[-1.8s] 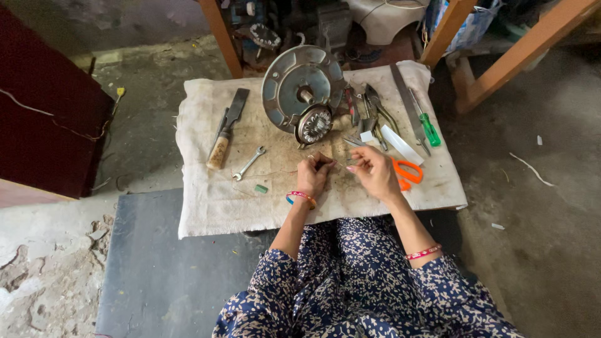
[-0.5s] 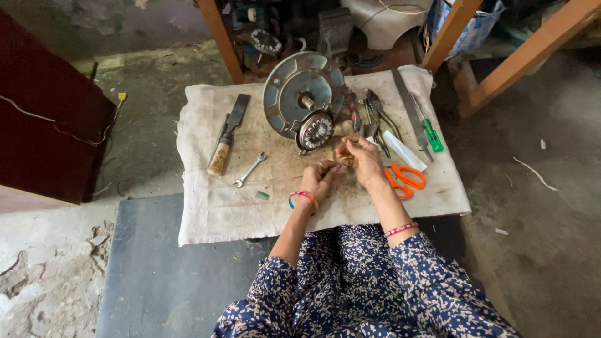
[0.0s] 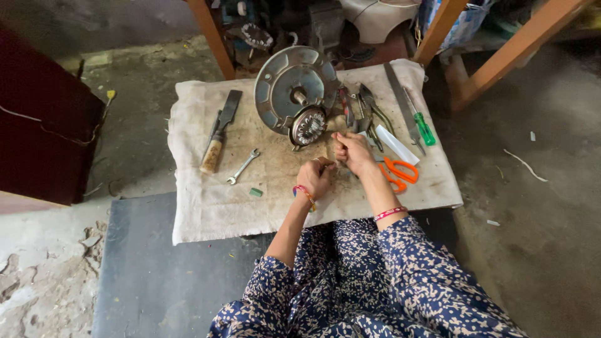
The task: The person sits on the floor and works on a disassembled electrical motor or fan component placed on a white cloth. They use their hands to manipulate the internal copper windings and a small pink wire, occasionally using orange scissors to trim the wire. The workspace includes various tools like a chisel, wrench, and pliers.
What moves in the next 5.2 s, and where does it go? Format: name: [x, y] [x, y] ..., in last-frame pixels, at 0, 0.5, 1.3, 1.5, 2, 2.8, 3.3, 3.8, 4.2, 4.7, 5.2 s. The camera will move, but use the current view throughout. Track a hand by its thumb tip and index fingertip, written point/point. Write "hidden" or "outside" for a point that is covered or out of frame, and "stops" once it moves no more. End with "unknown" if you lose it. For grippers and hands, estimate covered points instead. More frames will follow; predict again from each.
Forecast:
thin copper wire: [334, 158] [332, 154] [331, 160] [331, 160] [333, 164] [328, 163] [319, 158] [331, 158] [327, 165] [329, 160] [325, 164]
left hand: [330, 167]/[331, 165] [326, 164]/[328, 163] [333, 174]/[330, 174] [333, 174]/[331, 174] [331, 174]/[327, 179] [300, 187]/[298, 193] [303, 167]/[311, 171] [323, 164]/[334, 163] [315, 180]/[323, 179] [321, 167]/[323, 164] [321, 168]/[322, 165]
right hand: [338, 135]/[333, 137] [341, 142]/[334, 140] [333, 139]/[329, 144] [332, 138]/[329, 143] [337, 135]/[332, 138] [347, 133]/[344, 135] [359, 133]/[341, 132] [348, 134]/[337, 138] [361, 128]/[339, 131] [345, 141]/[337, 136] [326, 158]/[324, 153]

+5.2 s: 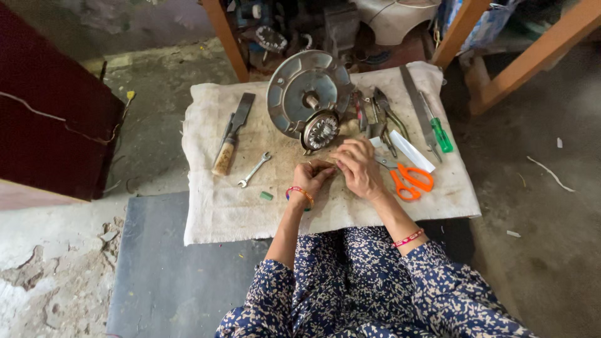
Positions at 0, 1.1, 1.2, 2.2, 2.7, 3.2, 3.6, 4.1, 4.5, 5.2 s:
thin copper wire: [335, 166] [333, 166] [333, 165] [328, 167] [334, 166] [338, 160] [322, 155] [323, 155] [325, 155] [332, 155]
left hand: [331, 169]/[332, 167] [328, 169]/[330, 164] [328, 168]/[330, 165] [327, 169]/[330, 167] [323, 171]/[326, 169] [323, 172]/[321, 170] [316, 164]/[313, 161] [312, 161]/[311, 159] [309, 159]/[308, 158] [328, 172]/[330, 152]
right hand: [336, 160]/[333, 155] [338, 165]/[339, 163] [341, 162]/[343, 162] [332, 167]/[326, 161] [347, 152]/[348, 151] [359, 145]/[360, 136] [337, 159]/[332, 146] [342, 161]/[337, 154] [344, 156]/[344, 157] [341, 164]/[336, 156]

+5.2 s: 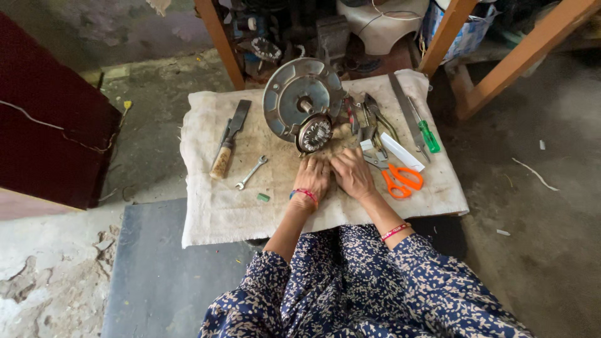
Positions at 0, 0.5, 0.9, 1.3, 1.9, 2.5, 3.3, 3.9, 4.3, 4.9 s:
thin copper wire: [328, 159] [326, 164] [323, 158] [323, 152] [326, 153] [332, 160] [327, 158] [323, 167] [319, 173] [319, 173]
left hand: [325, 175]/[326, 156] [316, 174]/[315, 167] [311, 168]/[310, 163] [301, 159]/[303, 163] [318, 162]/[315, 157] [331, 171]/[331, 166] [321, 156]/[321, 158] [310, 153]/[309, 156] stops
right hand: [336, 167]/[332, 159] [341, 161]/[338, 162] [342, 158]/[341, 161] [349, 151]/[352, 155] [345, 154]/[340, 147] [341, 157]/[338, 144] [338, 161]/[334, 154] [332, 168]/[338, 172] [326, 179]/[332, 176] [326, 179]/[327, 180]

